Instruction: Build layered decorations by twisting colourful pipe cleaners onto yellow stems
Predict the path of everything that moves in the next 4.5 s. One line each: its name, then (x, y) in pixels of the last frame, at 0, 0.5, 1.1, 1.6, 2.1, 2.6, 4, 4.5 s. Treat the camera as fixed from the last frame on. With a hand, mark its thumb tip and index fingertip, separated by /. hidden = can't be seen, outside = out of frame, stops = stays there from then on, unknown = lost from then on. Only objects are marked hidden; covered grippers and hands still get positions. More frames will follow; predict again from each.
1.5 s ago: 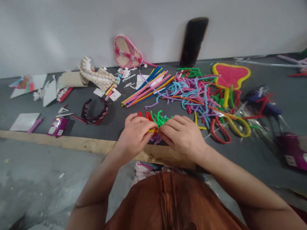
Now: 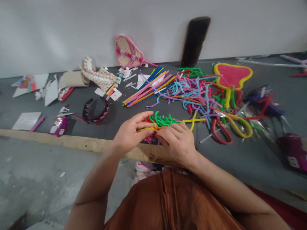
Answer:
long yellow pipe cleaner: (194, 121) (193, 121) (193, 120) (193, 120) (195, 120) (195, 121) (207, 144) (175, 140)
left hand: (155, 130)/(153, 113) (154, 131)/(153, 118) (150, 129)/(154, 119) (152, 128)/(154, 129) (154, 132)/(156, 133) (151, 130)/(154, 129) (155, 130)/(156, 131) (153, 126)/(154, 126)
right hand: (159, 134)/(157, 136) (156, 133)/(157, 128) (157, 131)/(158, 131) (157, 130)/(158, 131) (158, 130)/(158, 131) (157, 129)/(157, 131) (159, 131)/(159, 135) (172, 140)/(175, 139)

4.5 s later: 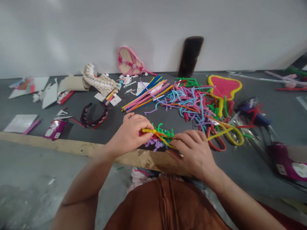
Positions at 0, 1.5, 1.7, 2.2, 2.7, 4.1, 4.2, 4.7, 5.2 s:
long yellow pipe cleaner: (173, 147) (170, 128) (172, 129) (175, 124) (175, 130) (154, 123) stops
left hand: (152, 132)/(152, 132) (147, 137)/(150, 137) (148, 136)/(150, 137) (149, 135)/(150, 136) (150, 135)/(150, 134) (154, 142)/(156, 136) (154, 142)/(156, 135) (153, 141)/(157, 142) (157, 143)/(159, 140)
right hand: (170, 146)/(172, 145) (161, 144)/(154, 143) (160, 144)/(154, 139) (162, 143)/(156, 136) (159, 153)/(154, 148) (162, 137)/(160, 139) (162, 137)/(160, 139) (163, 141)/(161, 142) (162, 140)/(160, 142)

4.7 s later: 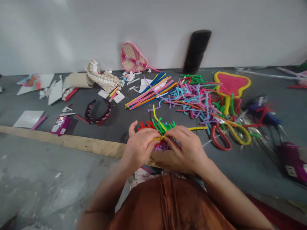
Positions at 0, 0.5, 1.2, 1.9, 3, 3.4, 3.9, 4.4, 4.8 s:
multicoloured pipe cleaner decoration on yellow stem: (160, 132) (161, 131) (158, 131) (160, 132) (162, 132) (162, 127) stops
long yellow pipe cleaner: (158, 121) (158, 121) (156, 120) (158, 128) (179, 118) (175, 130) (166, 135) (181, 130) (187, 132)
left hand: (156, 138)/(160, 139) (160, 140)/(162, 137) (159, 140)/(160, 142) (159, 140)/(161, 140) (149, 137)/(153, 139) (153, 135)/(152, 137) (153, 134)/(153, 137) (153, 136)/(153, 139) (158, 141)/(159, 143)
right hand: (166, 138)/(165, 139) (166, 137)/(163, 139) (162, 134)/(161, 138) (168, 130)/(165, 131) (201, 111)/(199, 104) (167, 149)/(158, 145) (165, 149)/(158, 135) (165, 143)/(157, 132) (164, 138)/(166, 143)

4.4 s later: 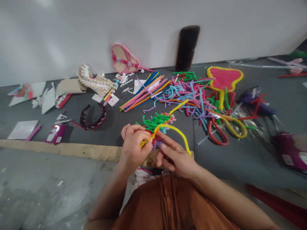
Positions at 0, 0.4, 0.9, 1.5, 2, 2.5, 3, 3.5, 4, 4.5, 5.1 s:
multicoloured pipe cleaner decoration on yellow stem: (156, 126) (157, 127) (155, 126) (157, 127) (156, 131) (155, 135) (153, 137) (153, 136) (157, 138) (161, 132) (163, 132)
long yellow pipe cleaner: (177, 130) (182, 131) (175, 117) (166, 145) (169, 121) (161, 148) (157, 139) (159, 135) (158, 131) (157, 116) (157, 121)
left hand: (149, 138)/(150, 140) (155, 142)/(155, 145) (153, 139)/(153, 141) (150, 136)/(150, 138) (149, 136)/(150, 138) (150, 141)/(151, 141) (153, 145)/(154, 148) (153, 146)/(156, 149) (154, 147)/(157, 148) (151, 136)/(153, 136) (155, 141)/(157, 141)
right hand: (161, 144)/(153, 133) (160, 139)/(162, 143) (162, 145)/(160, 145) (180, 144)/(169, 145) (253, 120)/(299, 103) (164, 145)/(160, 148) (157, 137)/(157, 142) (157, 138)/(159, 143) (159, 130)/(160, 127) (169, 149)/(160, 142) (161, 139)/(153, 138)

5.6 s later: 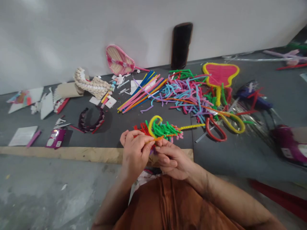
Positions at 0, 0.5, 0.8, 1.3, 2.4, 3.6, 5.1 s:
multicoloured pipe cleaner decoration on yellow stem: (160, 132) (159, 131) (158, 132) (159, 129) (157, 133) (152, 133) (159, 133)
long yellow pipe cleaner: (153, 119) (181, 141) (179, 130) (163, 142) (185, 137) (156, 141) (166, 124)
right hand: (157, 148)/(158, 146) (158, 140)/(160, 143) (158, 146)/(160, 145) (157, 148)/(155, 147) (191, 145)/(191, 140) (156, 138)/(157, 142) (161, 148)/(155, 147)

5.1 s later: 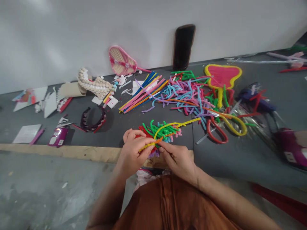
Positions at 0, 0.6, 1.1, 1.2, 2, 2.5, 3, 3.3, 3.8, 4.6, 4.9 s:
multicoloured pipe cleaner decoration on yellow stem: (160, 134) (159, 137) (157, 136) (157, 137) (156, 138) (153, 138) (161, 138) (164, 139) (161, 141) (162, 139) (159, 139)
long yellow pipe cleaner: (167, 125) (158, 132) (162, 144) (161, 142) (161, 141) (156, 148) (170, 133) (172, 132) (170, 143) (169, 159) (167, 145)
left hand: (151, 144)/(156, 142) (151, 145)/(156, 143) (150, 147)/(154, 146) (152, 149)/(154, 147) (157, 150)/(156, 152) (155, 150)/(156, 147) (156, 148)/(158, 149) (156, 148)/(156, 150) (157, 149)/(159, 152) (158, 146)/(160, 147) (159, 149)/(160, 151)
right hand: (161, 149)/(155, 147) (161, 155)/(159, 156) (167, 144)/(167, 146) (165, 141)/(166, 143) (164, 138)/(166, 139) (159, 140)/(164, 142) (171, 155)/(164, 152) (166, 155)/(158, 145) (165, 161)/(164, 162) (170, 165)/(168, 169) (168, 145)/(168, 147)

